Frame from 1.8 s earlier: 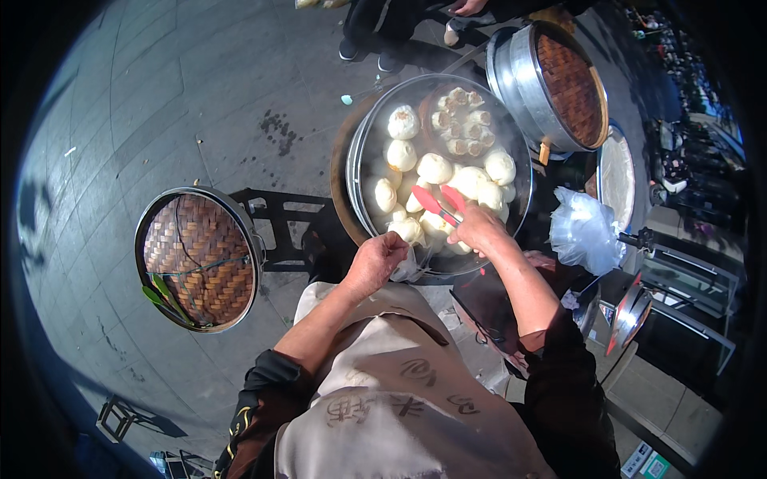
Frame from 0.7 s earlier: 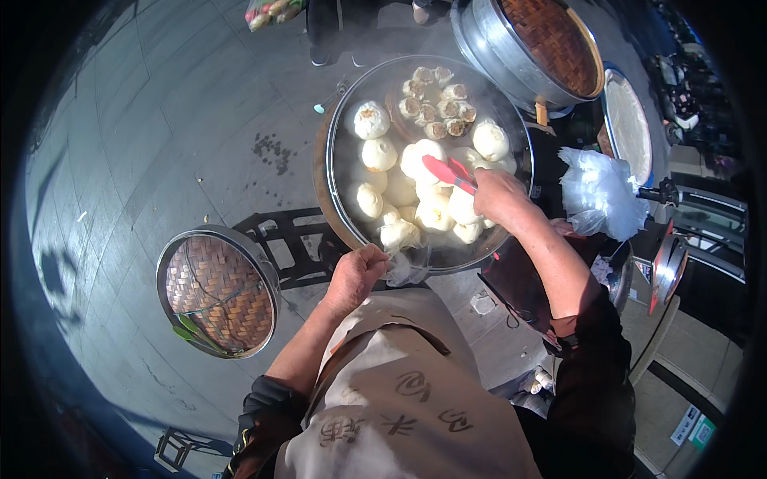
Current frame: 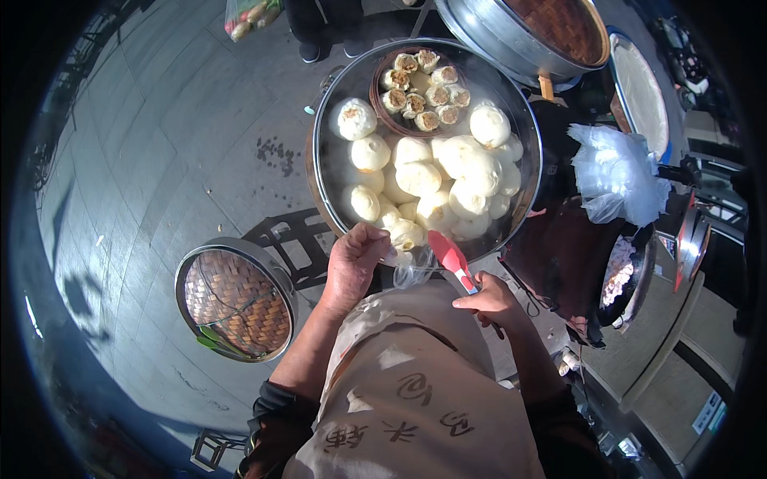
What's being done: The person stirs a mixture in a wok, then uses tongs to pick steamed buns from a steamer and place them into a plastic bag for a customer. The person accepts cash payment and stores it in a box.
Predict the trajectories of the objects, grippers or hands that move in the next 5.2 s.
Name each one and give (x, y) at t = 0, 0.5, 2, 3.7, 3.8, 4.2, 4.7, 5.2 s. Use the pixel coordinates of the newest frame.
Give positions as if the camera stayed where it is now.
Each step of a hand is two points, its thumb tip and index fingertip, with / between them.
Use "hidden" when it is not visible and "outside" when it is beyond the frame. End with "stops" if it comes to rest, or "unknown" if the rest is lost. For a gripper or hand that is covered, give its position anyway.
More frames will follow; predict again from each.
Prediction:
red tongs: (457, 265) (423, 284) (441, 269) (418, 243) (421, 245) (417, 205) (428, 246) (435, 235)
clear plastic bag: (410, 260) (380, 255) (365, 237) (309, 300) (309, 301) (317, 294) (288, 302) (264, 306)
white steamed bun: (407, 235) (394, 235) (380, 224) (310, 290) (311, 292) (318, 287) (290, 298) (266, 302)
white steamed bun with a yellow spot: (418, 178) (418, 178) (418, 178) (418, 178) (418, 178) (384, 174) (386, 183) (386, 183)
left hand: (387, 239)/(389, 238) (337, 254)/(343, 250) (297, 246)/(296, 230) (304, 334)/(306, 312) (304, 334)/(306, 312) (316, 328)/(322, 304) (311, 327)/(315, 306) (295, 326)/(299, 306)
right hand: (459, 304)/(470, 291) (443, 316)/(450, 301) (458, 307)/(465, 289) (444, 268)/(444, 251) (448, 271)/(448, 252) (427, 244)/(439, 236) (430, 275)/(441, 271) (438, 264)/(443, 256)

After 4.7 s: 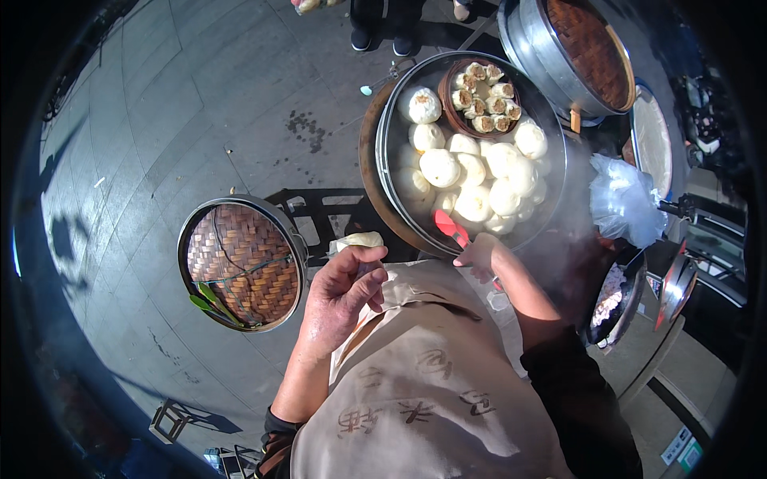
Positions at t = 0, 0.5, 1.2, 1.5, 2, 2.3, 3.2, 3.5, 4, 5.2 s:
red tongs: (459, 235) (465, 227) (469, 250) (539, 246) (500, 205) (502, 200) (435, 106) (463, 124) (471, 224) (508, 263)
clear plastic bag: (357, 245) (317, 252) (350, 240) (410, 244) (532, 242) (558, 253) (340, 268) (291, 280) (328, 244) (379, 261)
white steamed bun: (361, 242) (321, 248) (353, 238) (413, 241) (538, 231) (561, 241) (344, 262) (292, 277) (332, 238) (382, 257)
white steamed bun with brown filling marks: (422, 105) (422, 105) (422, 105) (422, 105) (422, 105) (422, 105) (422, 103) (437, 118) (449, 209) (486, 247)
left hand: (379, 273)/(384, 254) (353, 275)/(358, 257) (376, 272)/(380, 251) (413, 277)/(416, 253) (513, 255)/(514, 226) (543, 259)/(543, 235) (369, 299)/(368, 277) (321, 298)/(320, 279) (340, 274)/(341, 258) (368, 277)/(371, 256)
right hand: (458, 262)/(466, 260) (465, 253)/(469, 247) (479, 281)/(489, 278) (529, 277)/(539, 270) (507, 234)/(516, 219) (510, 228)/(515, 214) (456, 101)/(457, 93) (497, 143)/(493, 115) (497, 253)/(502, 225) (504, 296)/(509, 285)

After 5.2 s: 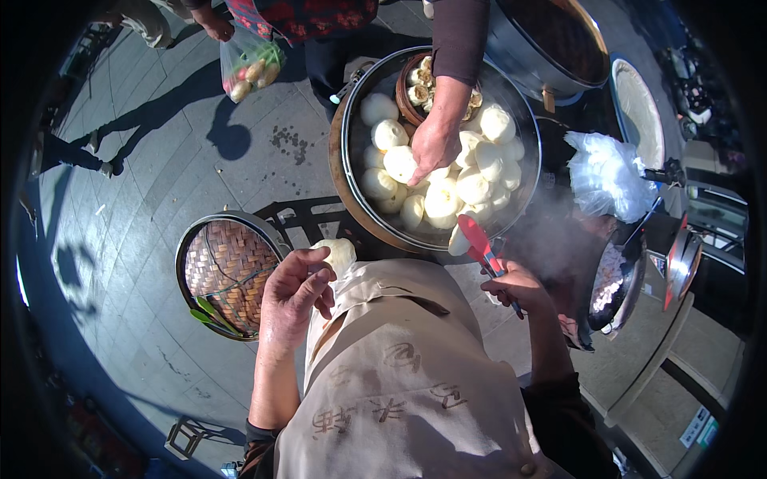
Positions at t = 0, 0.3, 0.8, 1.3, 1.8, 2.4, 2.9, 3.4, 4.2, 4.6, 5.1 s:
red tongs: (485, 253) (474, 246) (480, 241) (456, 231) (414, 211) (424, 208) (412, 211) (429, 207) (425, 203) (434, 209) (421, 207)
clear plastic bag: (333, 257) (318, 260) (307, 257) (315, 248) (302, 263) (296, 259) (303, 255) (297, 255) (293, 262) (286, 262) (308, 263)
white steamed bun: (336, 254) (322, 257) (309, 254) (317, 247) (304, 262) (298, 258) (305, 254) (298, 253) (295, 259) (288, 259) (310, 260)
white steamed bun with brown filling marks: (460, 238) (445, 235) (468, 217) hidden hidden hidden hidden hidden hidden hidden hidden
white steamed bun: hidden hidden hidden hidden hidden hidden hidden hidden hidden (373, 207) (389, 208)
left hand: (323, 273)/(326, 254) (314, 279)/(318, 262) (309, 273)/(313, 257) (315, 265)/(319, 250) (306, 278)/(308, 262) (301, 278)/(303, 264) (306, 273)/(309, 260) (305, 270)/(308, 256) (299, 276)/(302, 262) (299, 277)/(301, 263) (306, 274)/(310, 261)
right hand: (484, 286)/(489, 275) (470, 280)/(469, 269) (479, 274)/(497, 253) (471, 263)/(481, 242) (435, 207)/(433, 185) (444, 210)/(443, 202) (432, 212)/(434, 196) (465, 219)/(458, 200) (459, 220)/(455, 201) (460, 235)/(470, 224) (440, 228)/(448, 226)

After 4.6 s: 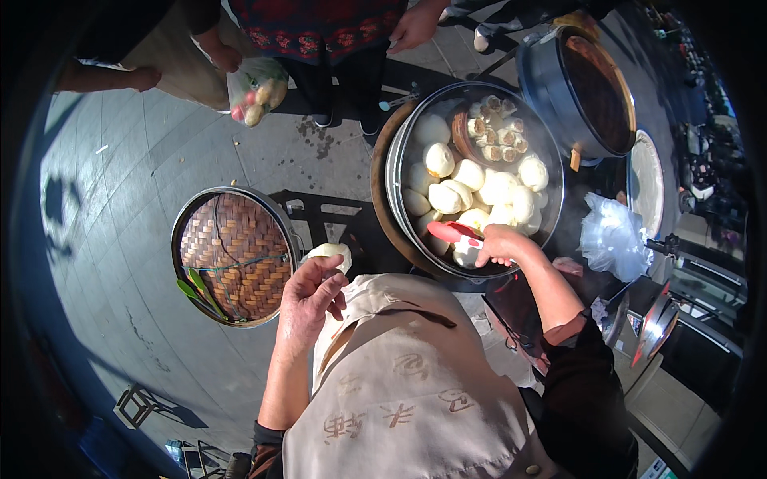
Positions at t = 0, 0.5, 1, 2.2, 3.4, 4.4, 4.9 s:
red tongs: (461, 236) (447, 231) (476, 254) (436, 235) (485, 261) (504, 275) (445, 242)
clear plastic bag: (328, 257) (354, 264) (316, 259) (380, 253) (507, 236) (509, 249) (494, 224)
white steamed bun: (331, 255) (357, 262) (319, 256) (383, 252) hidden hidden hidden
white steamed bun: (430, 224) (439, 228) (443, 237) (449, 230) (541, 247) (556, 262) (485, 227)
left hand: (340, 276)/(343, 262) (351, 275)/(354, 262) (344, 274)/(346, 260) (378, 269)/(382, 254) (526, 223)/(504, 186) (518, 246)/(498, 212) (488, 202)/(476, 178)
right hand: (480, 265)/(490, 257) (460, 255)/(467, 254) (493, 285)/(495, 273) (444, 261)/(447, 263) (500, 295)/(508, 280) (506, 311)/(503, 307) (460, 276)/(465, 260)

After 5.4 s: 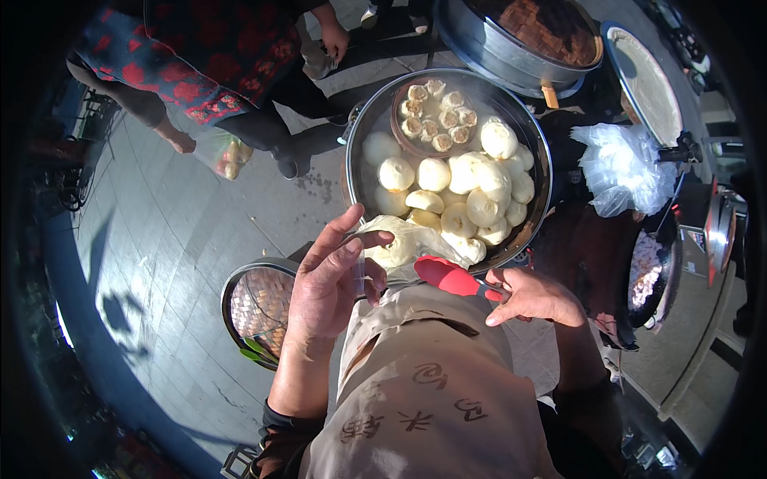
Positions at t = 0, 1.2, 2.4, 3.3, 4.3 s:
red tongs: (465, 281) (435, 229) (471, 227) (501, 196) (424, 228)
clear plastic bag: (405, 247) (361, 293) (362, 276) (433, 209) (393, 213)
white steamed bun: (386, 243) (322, 299) (334, 277) hidden hidden
white steamed bun with a yellow spot: (424, 202) (424, 221) (445, 208) (473, 160) (390, 204)
left hand: (352, 245)/(361, 209) (311, 316)/(310, 283) (326, 307)/(325, 273) (426, 203)/(404, 176) (345, 175)/(347, 164)
right hand: (491, 322)/(488, 290) (452, 242)/(438, 206) (489, 250)/(496, 220) (512, 227)/(528, 205) (455, 257)/(464, 235)

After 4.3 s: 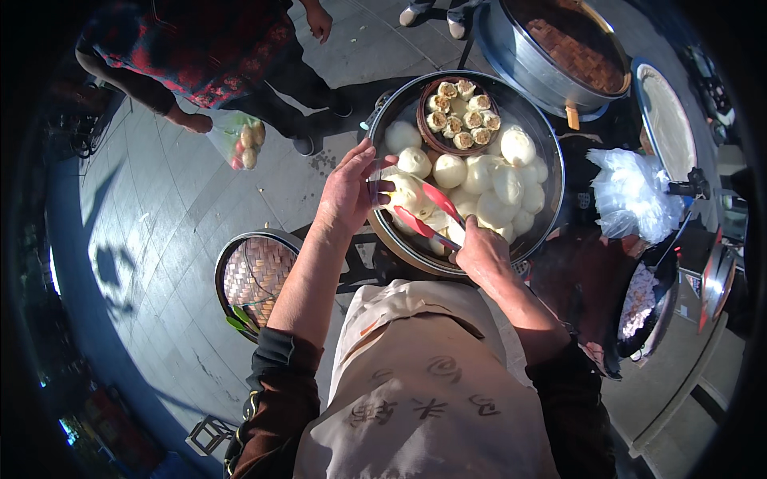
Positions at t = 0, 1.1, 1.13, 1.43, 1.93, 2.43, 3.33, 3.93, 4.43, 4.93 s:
red tongs: (434, 219) (386, 108) (373, 106) (325, 94) (493, 217) (526, 270) (502, 291) (481, 245) (472, 234) (468, 244)
clear plastic bag: (405, 201) (349, 210) (343, 213) (241, 218) (153, 185) (211, 171) (218, 126) (209, 143) stops
left hand: (368, 151)/(370, 143) (375, 155)/(395, 149) (373, 152)/(397, 147) (311, 114)/(323, 95) (252, 115)/(259, 88) (207, 121)/(211, 97) (197, 83)/(196, 76) (321, 280)/(323, 272) (332, 303)/(334, 295) (335, 312)/(336, 303)
right hand: (460, 253)/(471, 233) (395, 166)/(397, 140) (386, 164)/(385, 135) (344, 161)/(351, 128) (476, 268)/(492, 250) (505, 311)/(522, 298) (494, 327)/(515, 316) (493, 272)/(504, 261) (468, 267)/(476, 256) (460, 273)/(470, 273)

